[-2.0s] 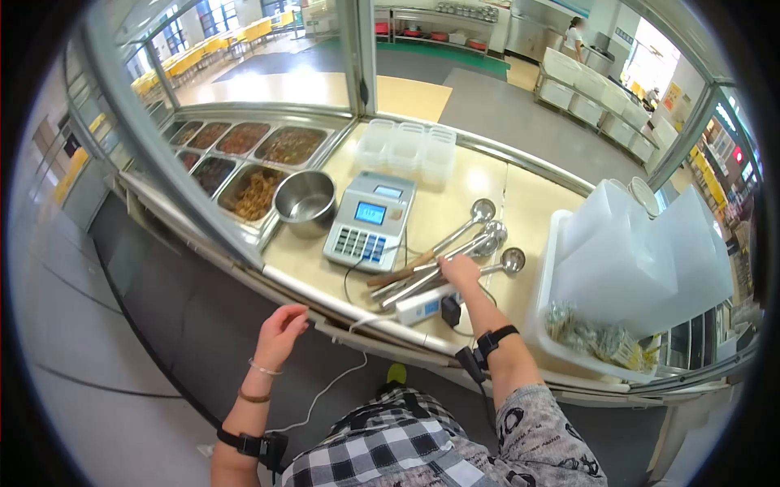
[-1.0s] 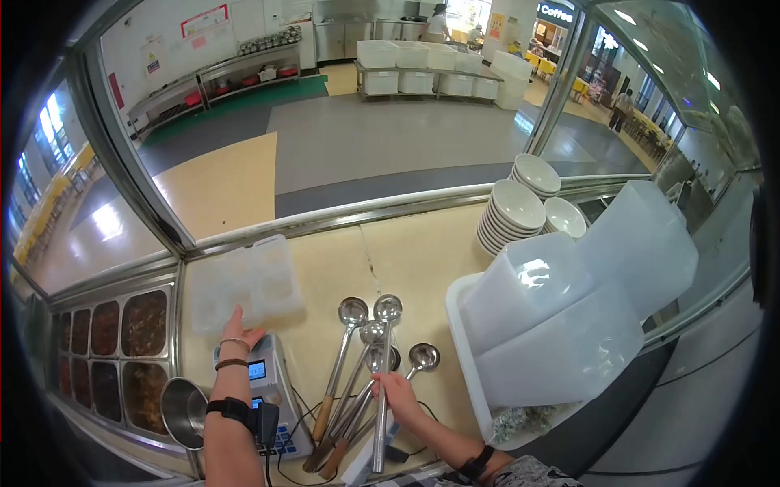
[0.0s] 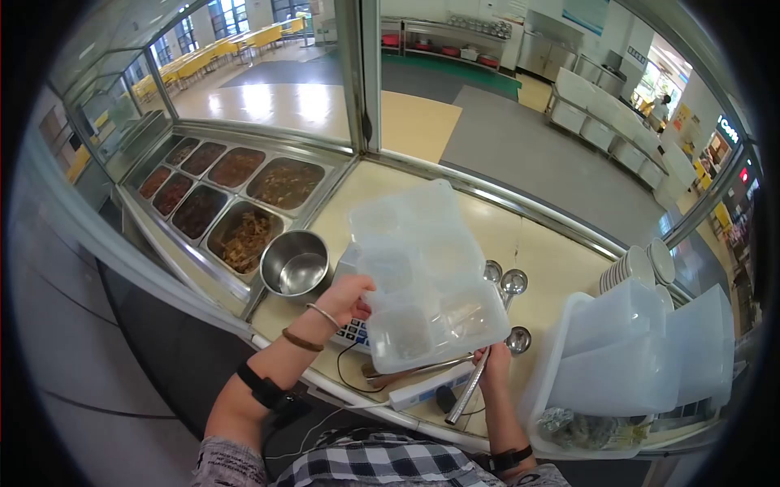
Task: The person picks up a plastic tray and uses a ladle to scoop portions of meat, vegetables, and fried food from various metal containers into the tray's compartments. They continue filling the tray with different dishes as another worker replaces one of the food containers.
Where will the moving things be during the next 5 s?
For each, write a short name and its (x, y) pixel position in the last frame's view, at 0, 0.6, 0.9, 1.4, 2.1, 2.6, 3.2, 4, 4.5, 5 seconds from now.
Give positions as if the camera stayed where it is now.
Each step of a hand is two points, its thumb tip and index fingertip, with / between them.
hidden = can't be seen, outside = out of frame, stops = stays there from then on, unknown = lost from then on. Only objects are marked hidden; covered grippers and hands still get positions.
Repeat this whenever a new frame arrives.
clear plastic compartment tray: (422, 275) (446, 220) (451, 227) (452, 225) (458, 224) (461, 202) (458, 189) (225, 412) (117, 442) (128, 427)
long steel ladle: (489, 343) (510, 340) (516, 335) (512, 335) (512, 335) (511, 338) (508, 345) (400, 389) (200, 433) (149, 349)
clear plastic compartment tray: (422, 280) (447, 225) (450, 230) (451, 229) (458, 229) (460, 221) stops
left hand: (370, 285)/(375, 284) (434, 238)/(431, 236) (423, 221)/(421, 224) (426, 228)/(421, 230) (433, 231)/(428, 230) (430, 210)/(429, 210) (424, 194)/(419, 192) (196, 432)/(197, 408) (130, 479)/(116, 470) (136, 454)/(128, 451)
right hand: (491, 336)/(484, 335) (508, 338)/(501, 337) (513, 337)/(501, 335) (512, 337)/(499, 335) (512, 336)/(498, 335) (510, 339)/(497, 337) (513, 340)/(502, 337) (404, 433)/(400, 425) (220, 462)/(216, 451) (162, 376)/(165, 371)

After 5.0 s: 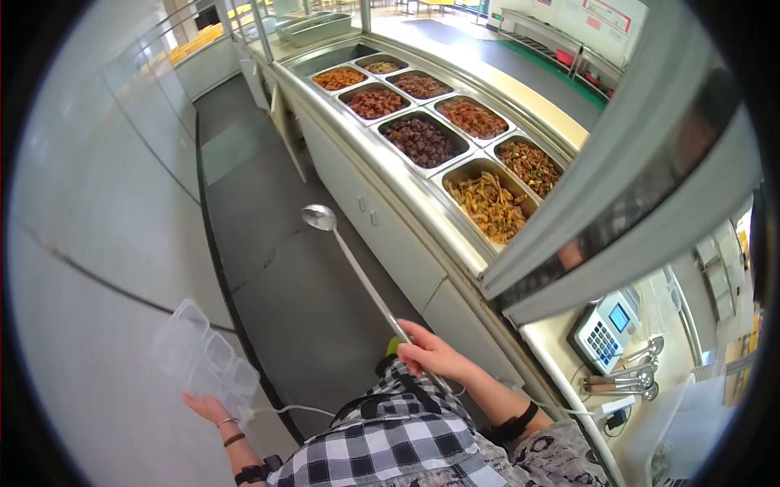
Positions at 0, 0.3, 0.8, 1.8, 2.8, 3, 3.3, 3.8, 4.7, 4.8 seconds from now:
clear plastic compartment tray: (205, 362) (234, 296) (288, 152) (351, 99) (379, 99) (380, 99) (371, 101) (368, 101) (380, 102) (380, 106)
long steel ladle: (377, 298) (373, 227) (426, 156) (417, 140) (408, 101) (405, 102) (430, 122) (418, 139) (412, 102) (417, 98)
left hand: (199, 398)/(184, 390) (218, 324)/(224, 323) (257, 166)/(267, 163) (323, 95)/(330, 98) (361, 89)/(365, 92) (363, 90)/(367, 93) (354, 89)/(358, 94) (351, 90)/(354, 94) (363, 91)/(368, 94) (361, 94)/(366, 97)
right hand: (403, 349)/(394, 339) (396, 273)/(393, 270) (417, 192)/(426, 185) (412, 153)/(410, 157) (388, 111)/(397, 117) (386, 121)/(401, 114) (408, 138)/(423, 137) (406, 148)/(411, 152) (393, 125)/(409, 115) (396, 123)/(412, 110)

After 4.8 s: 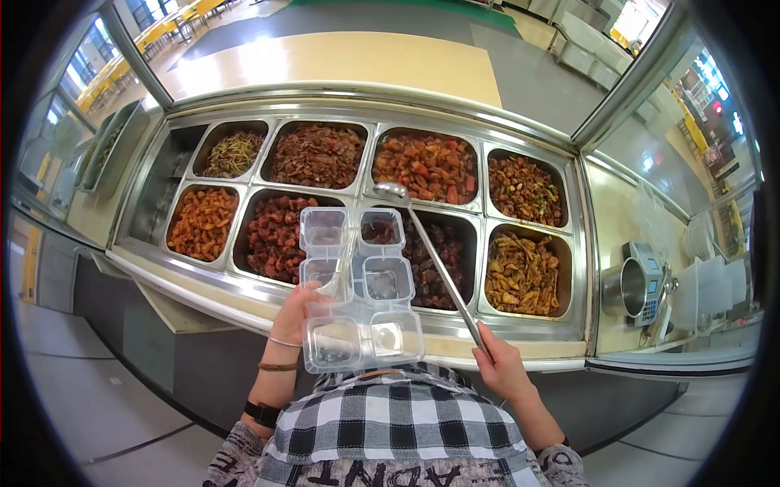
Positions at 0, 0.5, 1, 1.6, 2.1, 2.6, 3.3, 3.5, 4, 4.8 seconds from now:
clear plastic compartment tray: (360, 287) (342, 276) (339, 267) (346, 262) (370, 213) (375, 194) (340, 211) (342, 214) (348, 216) (343, 221)
long steel ladle: (440, 265) (489, 254) (485, 209) (479, 211) (488, 207) (449, 221) (486, 231) (480, 232) (498, 229) (468, 187)
left hand: (314, 293)/(318, 283) (304, 294)/(306, 277) (300, 289)/(303, 272) (305, 276)/(310, 263) (336, 217)/(343, 217) (347, 197)/(344, 199) (307, 220)/(325, 218) (308, 224)/(326, 222) (313, 226)/(330, 225) (306, 233)/(325, 230)
right hand: (476, 353)/(482, 320) (498, 319)/(500, 298) (490, 237)/(485, 228) (501, 232)/(495, 231) (517, 238)/(503, 231) (498, 304)/(493, 275) (503, 276)/(502, 262) (499, 278)/(494, 265) (529, 250)/(516, 247) (472, 217)/(476, 202)

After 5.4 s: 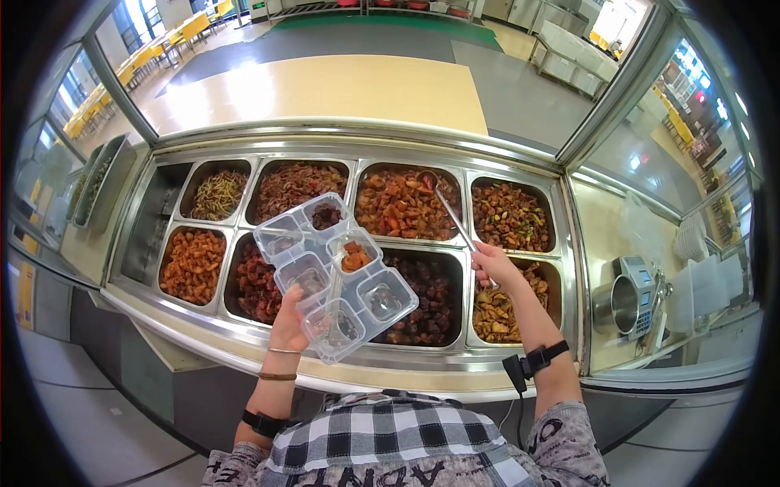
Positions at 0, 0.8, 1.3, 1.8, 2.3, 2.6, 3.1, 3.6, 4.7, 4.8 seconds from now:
clear plastic compartment tray: (334, 274) (338, 263) (338, 246) (343, 251) (317, 272) (318, 272) (327, 273) (331, 273) (342, 270) (342, 268)
long steel ladle: (461, 229) (460, 244) (460, 248) (423, 273) (466, 258) (472, 254) (463, 275) (456, 257) (455, 264) (447, 276)
left hand: (297, 289)/(310, 284) (303, 276)/(320, 271) (308, 258)/(323, 256) (311, 264)/(325, 261) (286, 288)/(305, 282) (283, 288)/(306, 282) (294, 289)/(311, 282) (296, 288)/(314, 282) (306, 283)/(322, 279) (307, 281)/(322, 278)
right hand: (473, 257)/(467, 248) (477, 271)/(472, 272) (500, 289)/(485, 280) (469, 355)/(469, 321) (481, 299)/(475, 283) (481, 304)/(486, 280) (467, 315)/(474, 300) (467, 296)/(463, 284) (486, 309)/(474, 297) (483, 332)/(472, 311)

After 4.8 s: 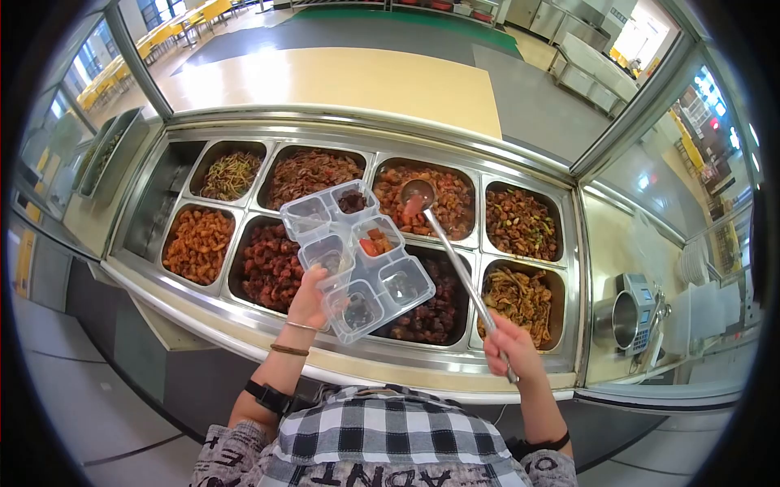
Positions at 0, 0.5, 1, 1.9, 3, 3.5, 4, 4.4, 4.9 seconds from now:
clear plastic compartment tray: (355, 258) (357, 260) (351, 269) (406, 281) (449, 292) (458, 288) (501, 286) stops
long steel ladle: (462, 274) (454, 276) (469, 283) (565, 288) (565, 264) (572, 273) (583, 276) (582, 279) (592, 283)
left hand: (319, 269)/(334, 267) (320, 270)/(337, 269) (315, 286)/(331, 277) (367, 291)/(382, 287) (412, 301)/(414, 293) (425, 291)/(429, 289) (476, 267)/(477, 272) (482, 266)/(481, 273) (490, 262)/(489, 268)
right hand: (493, 332)/(483, 312) (480, 367)/(479, 338) (472, 347)/(481, 325) (559, 329)/(566, 315) (569, 292)/(567, 283) (585, 290)/(580, 289) (593, 299)/(586, 291) (593, 302)/(587, 294) (612, 319)/(604, 305)

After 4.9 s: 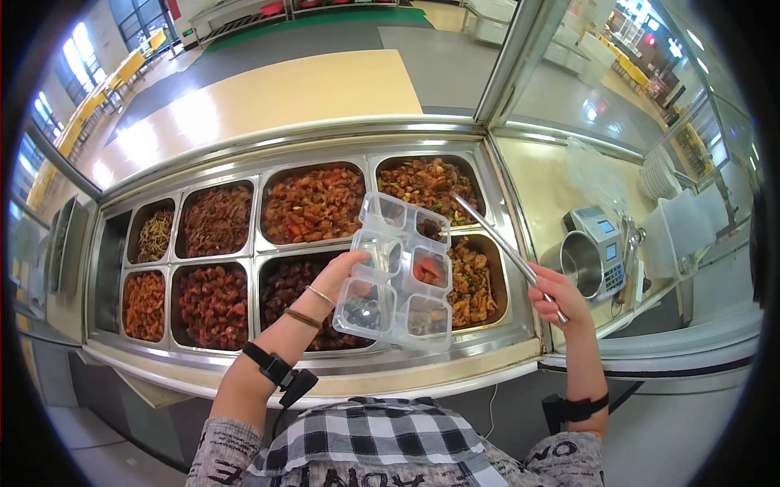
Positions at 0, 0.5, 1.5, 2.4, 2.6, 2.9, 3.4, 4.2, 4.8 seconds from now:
clear plastic compartment tray: (396, 272) (397, 272) (370, 289) (323, 326) (324, 327) (321, 325) (328, 320) (376, 289) (405, 324)
long steel ladle: (500, 242) (442, 271) (472, 238) (498, 342) (499, 331) (491, 354) (495, 357) (481, 376) (481, 376)
left hand: (364, 253)/(371, 259) (369, 250)/(373, 255) (328, 296)/(335, 281) (276, 334)/(288, 327) (275, 336)/(289, 328) (274, 335)/(288, 326) (280, 326)/(293, 321) (349, 330)/(346, 311) (290, 285)/(331, 289)
right hand: (539, 280)/(527, 263) (486, 339)/(484, 307) (489, 288)/(493, 268) (512, 384)/(517, 362) (508, 371)/(513, 349) (505, 388)/(504, 372) (520, 383)/(511, 371) (445, 330)/(426, 318) (495, 293)/(472, 287)

